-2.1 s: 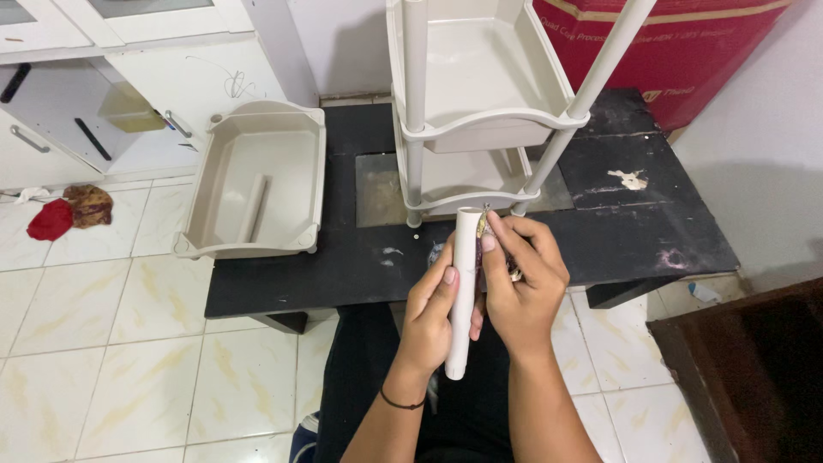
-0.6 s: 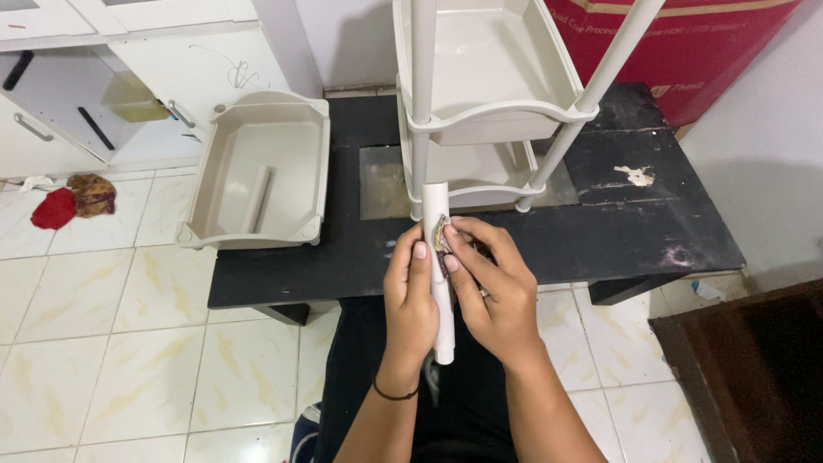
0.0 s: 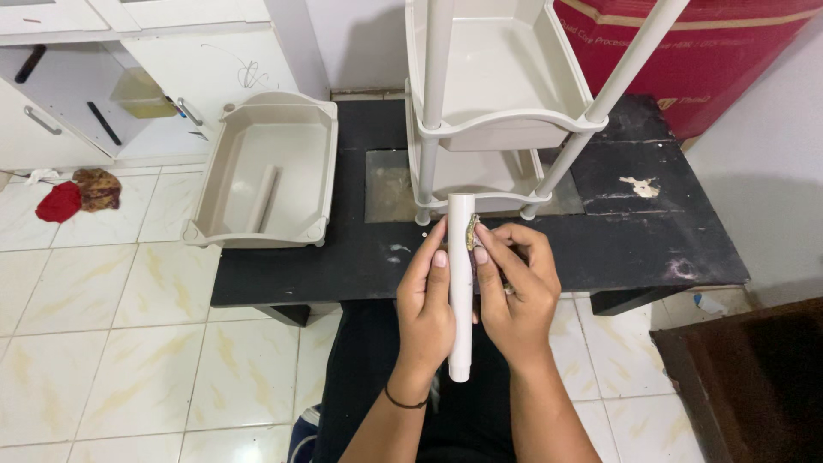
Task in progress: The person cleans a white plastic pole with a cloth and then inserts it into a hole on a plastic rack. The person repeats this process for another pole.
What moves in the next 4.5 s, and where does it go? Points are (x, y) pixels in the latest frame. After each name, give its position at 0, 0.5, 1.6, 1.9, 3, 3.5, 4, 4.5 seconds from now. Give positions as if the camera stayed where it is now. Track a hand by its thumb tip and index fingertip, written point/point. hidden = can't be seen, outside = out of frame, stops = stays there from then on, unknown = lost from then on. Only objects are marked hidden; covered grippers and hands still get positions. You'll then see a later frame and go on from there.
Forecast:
white plastic pole: (460, 288) (454, 291) (470, 298) (472, 301) (470, 305) (477, 308) (465, 300) (464, 296)
small patterned cloth: (478, 242) (463, 257) (487, 250) (488, 251) (490, 252) (497, 246) (484, 266) (489, 258)
left hand: (442, 254)/(450, 222) (438, 252)/(445, 223) (459, 269)/(463, 240) (457, 261)/(468, 234) (452, 260)/(472, 232) (459, 266)/(477, 239) (446, 258)/(456, 227) (455, 251)/(465, 223)
right hand: (480, 251)/(481, 227) (466, 267)/(463, 244) (487, 251)/(491, 229) (483, 255)/(489, 235) (486, 254)/(493, 234) (491, 247)/(501, 226) (469, 261)/(477, 241) (473, 252)/(482, 233)

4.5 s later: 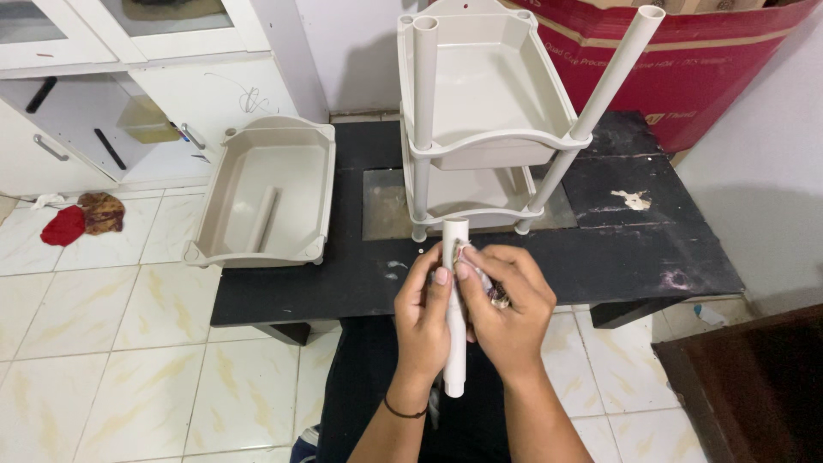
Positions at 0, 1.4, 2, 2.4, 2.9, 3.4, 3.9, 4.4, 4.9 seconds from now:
white plastic pole: (455, 309) (455, 313) (461, 317) (464, 318) stops
left hand: (445, 265)/(455, 239) (435, 273)/(460, 252) (446, 276)/(467, 255) (447, 274)/(473, 253) (447, 277)/(463, 244) (448, 277)/(466, 244) (446, 275)/(462, 244) (453, 279)/(467, 244) (450, 271)/(470, 242)
right hand: (462, 266)/(470, 247) (463, 266)/(470, 248) (475, 268)/(483, 254) (479, 265)/(487, 251) (483, 260)/(487, 241) (483, 264)/(486, 247) (469, 272)/(481, 258) (484, 258)/(488, 236) (472, 270)/(483, 256)

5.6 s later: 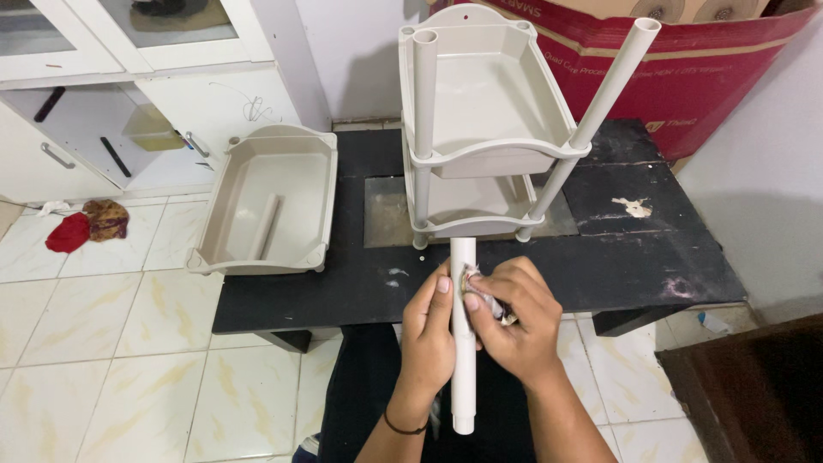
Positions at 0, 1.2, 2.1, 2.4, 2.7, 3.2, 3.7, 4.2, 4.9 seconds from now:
small patterned cloth: (481, 292) (474, 320) (472, 319) (473, 295) (477, 285) (478, 291) (475, 297) (482, 278) (465, 283)
right hand: (466, 292)/(477, 281) (460, 323)/(466, 318) (458, 324)/(459, 308) (465, 303)/(467, 285) (470, 286)/(475, 268) (474, 298)/(475, 278) (475, 297)/(471, 276) (482, 282)/(481, 261) (462, 288)/(463, 269)

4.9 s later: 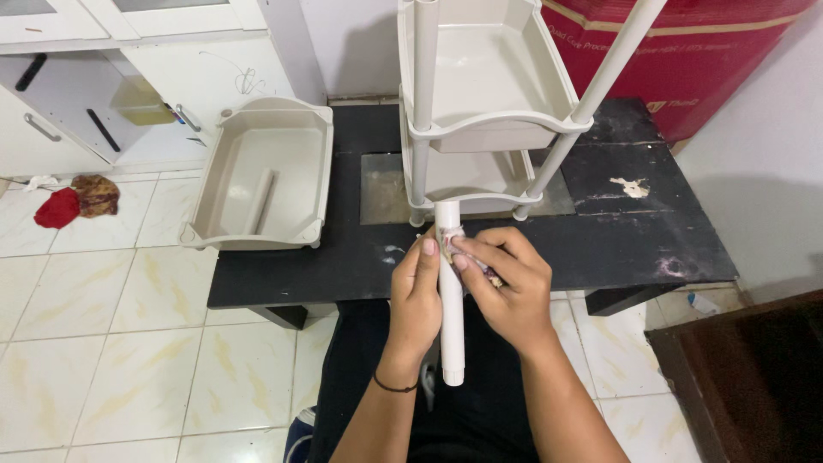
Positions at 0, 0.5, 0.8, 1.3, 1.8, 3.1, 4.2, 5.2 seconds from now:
white plastic pole: (451, 293) (459, 299) (452, 298) (451, 300) (451, 305) (456, 312) (450, 295) (461, 262)
small patterned cloth: (462, 251) (474, 244) (467, 253) (463, 256) (464, 264) (462, 264) (463, 269) (471, 258)
left hand: (427, 242)/(457, 228) (440, 245)/(465, 230) (429, 243)/(464, 230) (428, 243)/(465, 240) (426, 247)/(452, 223) (431, 251)/(467, 249) (432, 246)/(443, 233) (422, 255)/(414, 259)
right hand: (459, 256)/(460, 236) (471, 247)/(474, 227) (463, 255)/(464, 236) (457, 261)/(460, 241) (454, 268)/(459, 252) (460, 268)/(464, 249) (460, 276)/(462, 256) (475, 278)/(472, 244)

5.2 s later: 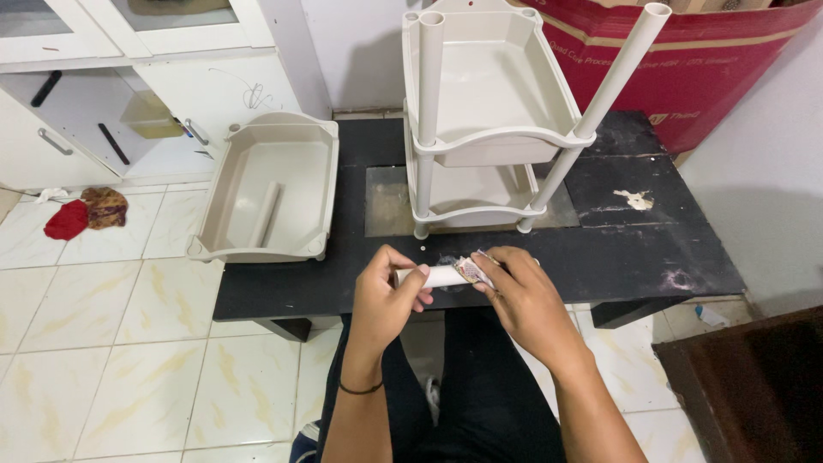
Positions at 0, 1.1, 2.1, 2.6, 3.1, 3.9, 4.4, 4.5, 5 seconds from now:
white plastic pole: (463, 273) (472, 256) (479, 268) (474, 268) (477, 271) (476, 269) (484, 266) stops
small patterned cloth: (472, 269) (463, 262) (484, 269) (476, 268) (475, 272) (493, 259) (494, 256) (472, 269) (474, 269)
left hand: (424, 266)/(416, 271) (442, 283)/(458, 259) (453, 281)/(459, 271) (449, 279)/(457, 271) (447, 280)/(456, 273) (454, 287)/(461, 274) (461, 295)/(468, 273) (461, 293)/(465, 271) (469, 295)/(452, 254)
right hand: (476, 289)/(473, 255) (480, 284)/(466, 253) (485, 279)/(492, 266) (483, 288)/(480, 263) (474, 292)/(479, 269) (499, 274)/(497, 256) (502, 270)/(496, 251) (480, 287)/(472, 268) (476, 286)/(474, 268)

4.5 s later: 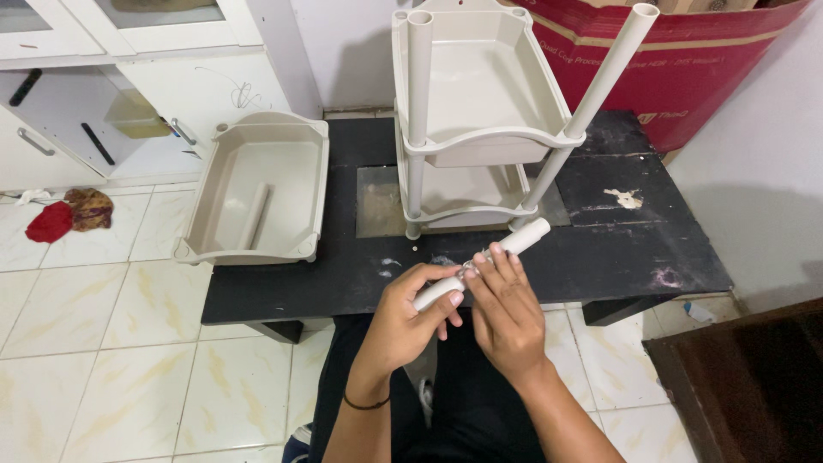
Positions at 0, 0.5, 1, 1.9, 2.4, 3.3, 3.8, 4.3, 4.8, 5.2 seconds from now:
white plastic pole: (481, 265) (485, 265) (494, 269) (496, 276) (484, 277) (444, 267) (447, 269) (450, 268) stops
small patterned cloth: (469, 269) (471, 269) (479, 271) (474, 276) (489, 267) (454, 257) (463, 254) (463, 251) (461, 250) (438, 263)
left hand: (458, 294)/(462, 271) (466, 296)/(449, 254) (473, 301)/(459, 259) (471, 300)/(458, 259) (458, 297)/(445, 258) (410, 276)/(396, 244) (415, 283)/(399, 250) (422, 293)/(416, 287) (424, 291)/(421, 288) (432, 294)/(431, 291)
right hand: (477, 288)/(469, 268) (473, 286)/(471, 268) (480, 285)/(477, 271) (483, 288)/(478, 273) (496, 274)/(491, 262) (463, 264)/(457, 249) (469, 257)/(463, 246) (470, 253)/(465, 247) (470, 254)/(464, 245) (448, 270)/(443, 257)

